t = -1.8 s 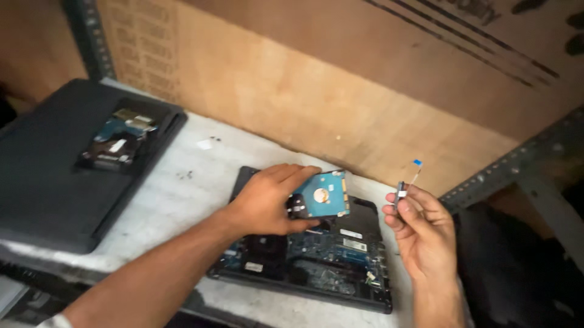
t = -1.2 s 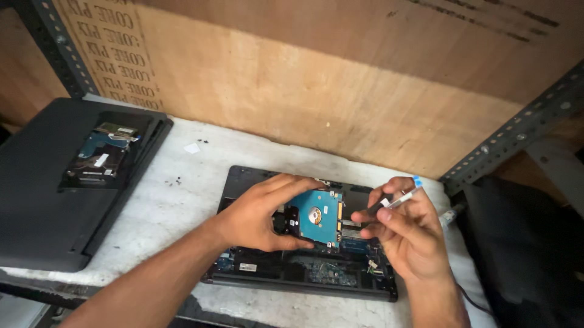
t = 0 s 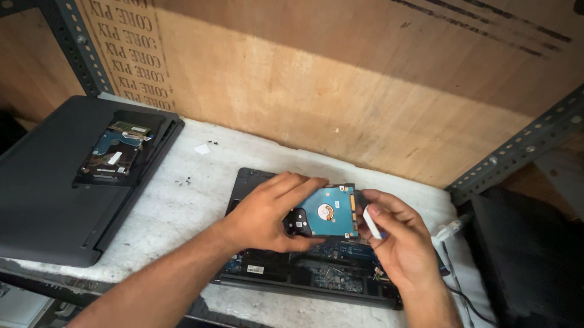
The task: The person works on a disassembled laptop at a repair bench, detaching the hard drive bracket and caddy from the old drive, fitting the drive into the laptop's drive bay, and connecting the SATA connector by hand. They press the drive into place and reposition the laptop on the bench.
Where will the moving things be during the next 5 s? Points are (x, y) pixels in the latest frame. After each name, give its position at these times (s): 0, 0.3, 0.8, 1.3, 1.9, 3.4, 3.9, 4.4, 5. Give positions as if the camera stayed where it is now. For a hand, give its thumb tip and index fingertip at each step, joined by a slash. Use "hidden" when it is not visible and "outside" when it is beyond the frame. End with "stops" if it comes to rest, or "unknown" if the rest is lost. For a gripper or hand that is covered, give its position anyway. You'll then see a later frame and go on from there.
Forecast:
hard drive with teal circuit board: (323, 211) (317, 207) (317, 206) (313, 207) (308, 209) (300, 216) (324, 207) (379, 176) (364, 189)
SATA connector with white ribbon cable: (369, 219) (354, 216) (349, 214) (344, 212) (337, 213) (336, 227) (369, 218) (422, 186) (398, 194)
left hand: (314, 243)/(323, 180) (304, 236)/(320, 175) (301, 239)/(320, 175) (298, 239)/(317, 177) (294, 241)/(311, 180) (282, 254)/(307, 183) (290, 257)/(300, 167) (345, 216)/(358, 160) (325, 221)/(344, 167)
right hand: (379, 211)/(368, 198) (366, 210)/(358, 200) (360, 212)/(356, 203) (351, 211)/(349, 194) (342, 212)/(339, 197) (326, 258)/(331, 186) (354, 260)/(361, 175) (416, 217)/(413, 159) (390, 223)/(389, 167)

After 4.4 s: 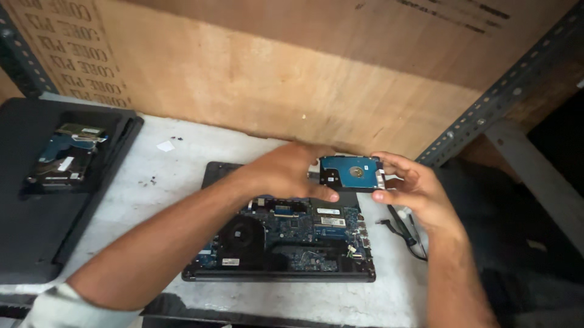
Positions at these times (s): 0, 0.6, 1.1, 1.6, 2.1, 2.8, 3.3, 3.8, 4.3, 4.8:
hard drive with teal circuit board: (350, 173) (341, 181) (335, 182) (331, 182) (329, 182) (329, 181) (329, 182) (334, 190) (333, 220) (339, 253)
SATA connector with white ribbon cable: (380, 177) (368, 180) (360, 183) (354, 184) (354, 185) (353, 182) (355, 181) (365, 190) outside outside
open laptop with exposed motherboard: (281, 224) (281, 224) (281, 224) (281, 224) (281, 224) (281, 224) (281, 224) (281, 224) (258, 248) (262, 245)
left hand: (331, 204)/(336, 163) (316, 208)/(325, 166) (308, 203)/(316, 168) (308, 201)/(314, 161) (307, 199)/(311, 164) (307, 197)/(316, 162) (317, 203)/(307, 171) (250, 291)/(275, 185) (160, 300)/(141, 193) (161, 236)/(135, 162)
right hand: (377, 198)/(373, 157) (362, 204)/(358, 163) (357, 207)/(352, 167) (353, 209)/(348, 167) (354, 202)/(345, 168) (353, 206)/(342, 168) (350, 193)/(343, 170) (365, 201)/(353, 180) (364, 225)/(357, 215) (375, 277)/(373, 261)

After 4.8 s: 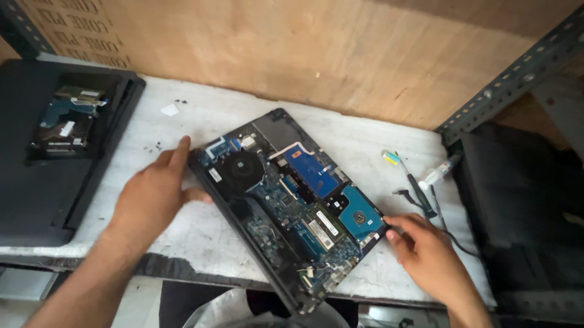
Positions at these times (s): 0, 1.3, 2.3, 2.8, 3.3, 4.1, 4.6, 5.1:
hard drive with teal circuit board: (356, 215) (335, 251) (332, 255) stops
open laptop with exposed motherboard: (290, 208) (276, 204) stops
left hand: (210, 200)/(184, 139) (307, 217)/(308, 217) (313, 244)/(300, 230) (319, 303)/(325, 214) (319, 297)/(321, 226) (317, 296)/(324, 232) (302, 276)/(327, 224) (305, 283)/(329, 219)
right hand: (387, 235)/(385, 222) (361, 243)/(354, 222) (352, 250)/(347, 223) (355, 275)/(346, 223) (361, 279)/(347, 225) (359, 292)/(348, 233) stops

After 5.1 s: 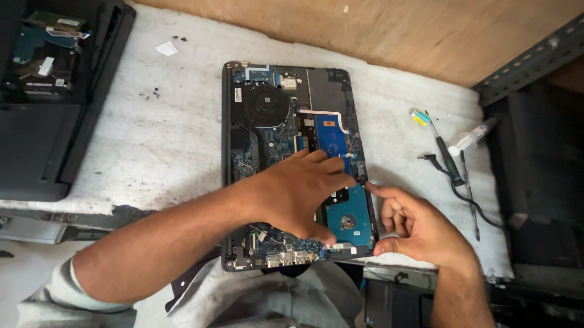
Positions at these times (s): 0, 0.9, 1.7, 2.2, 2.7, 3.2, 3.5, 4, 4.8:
hard drive with teal circuit board: (347, 217) (348, 217) (346, 215) (345, 214) (346, 215) (362, 204) (384, 187) (381, 173) (373, 176)
SATA connector with white ribbon cable: (342, 247) (342, 247) (342, 247) (342, 247) (339, 245) (365, 227) (388, 182) (398, 146) (397, 160)
left hand: (323, 246)/(350, 183) (320, 244)/(356, 184) (317, 223)/(352, 183) (313, 236)/(351, 172) (315, 230)/(352, 179) (339, 215)/(368, 181) (358, 185)/(370, 175) (362, 176)/(377, 143) (356, 167)/(383, 132)
right hand: (375, 257)/(367, 195) (373, 252)/(368, 192) (371, 251)/(367, 195) (372, 268)/(366, 195) (350, 259)/(370, 200) (374, 229)/(387, 206) (402, 196)/(407, 191) (419, 161)/(407, 173) (394, 180)/(396, 165)

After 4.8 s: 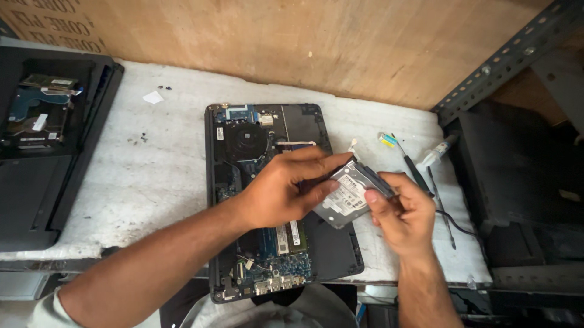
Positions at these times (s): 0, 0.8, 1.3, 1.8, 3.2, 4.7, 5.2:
hard drive with teal circuit board: (349, 193) (338, 204) (308, 218) (320, 241) (319, 230) (367, 192) (371, 190)
SATA connector with white ribbon cable: (370, 178) (362, 188) (354, 198) (364, 239) (366, 229) (414, 199) (419, 196)
left hand: (332, 186)/(350, 155) (335, 255)/(351, 174) (285, 223)/(352, 211) (299, 238)/(348, 252) (301, 177)/(353, 224) (320, 240)/(327, 163) (320, 231)/(323, 146)
right hand: (369, 195)/(370, 182) (393, 231)/(385, 200) (384, 181)/(398, 140) (384, 257)/(342, 196) (364, 257)/(348, 185) (390, 234)/(400, 148) (396, 230)/(406, 145)

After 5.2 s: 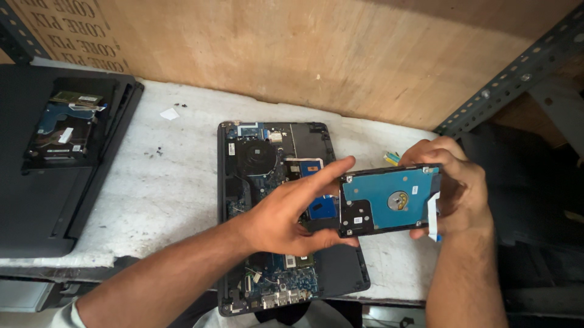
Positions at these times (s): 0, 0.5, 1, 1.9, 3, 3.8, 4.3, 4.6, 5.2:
hard drive with teal circuit board: (389, 200) (389, 205) (388, 216) (387, 219) (348, 280) (341, 257) stops
SATA connector with white ribbon cable: (433, 208) (433, 210) (435, 226) (436, 230) (361, 318) (347, 291) stops
left hand: (340, 239)/(346, 158) (339, 244)/(343, 171) (334, 244)/(346, 186) (343, 255)/(353, 188) (294, 282)/(353, 246) (303, 242)/(353, 225) (320, 219)/(350, 219) (326, 220)/(354, 218) (318, 226)/(353, 220)
right hand: (410, 241)/(421, 160) (412, 245)/(422, 162) (410, 254)/(431, 178) (401, 253)/(422, 178) outside/(390, 283) (327, 300)/(379, 271) (326, 296)/(377, 267) (327, 292)/(379, 265) (329, 300)/(379, 269)

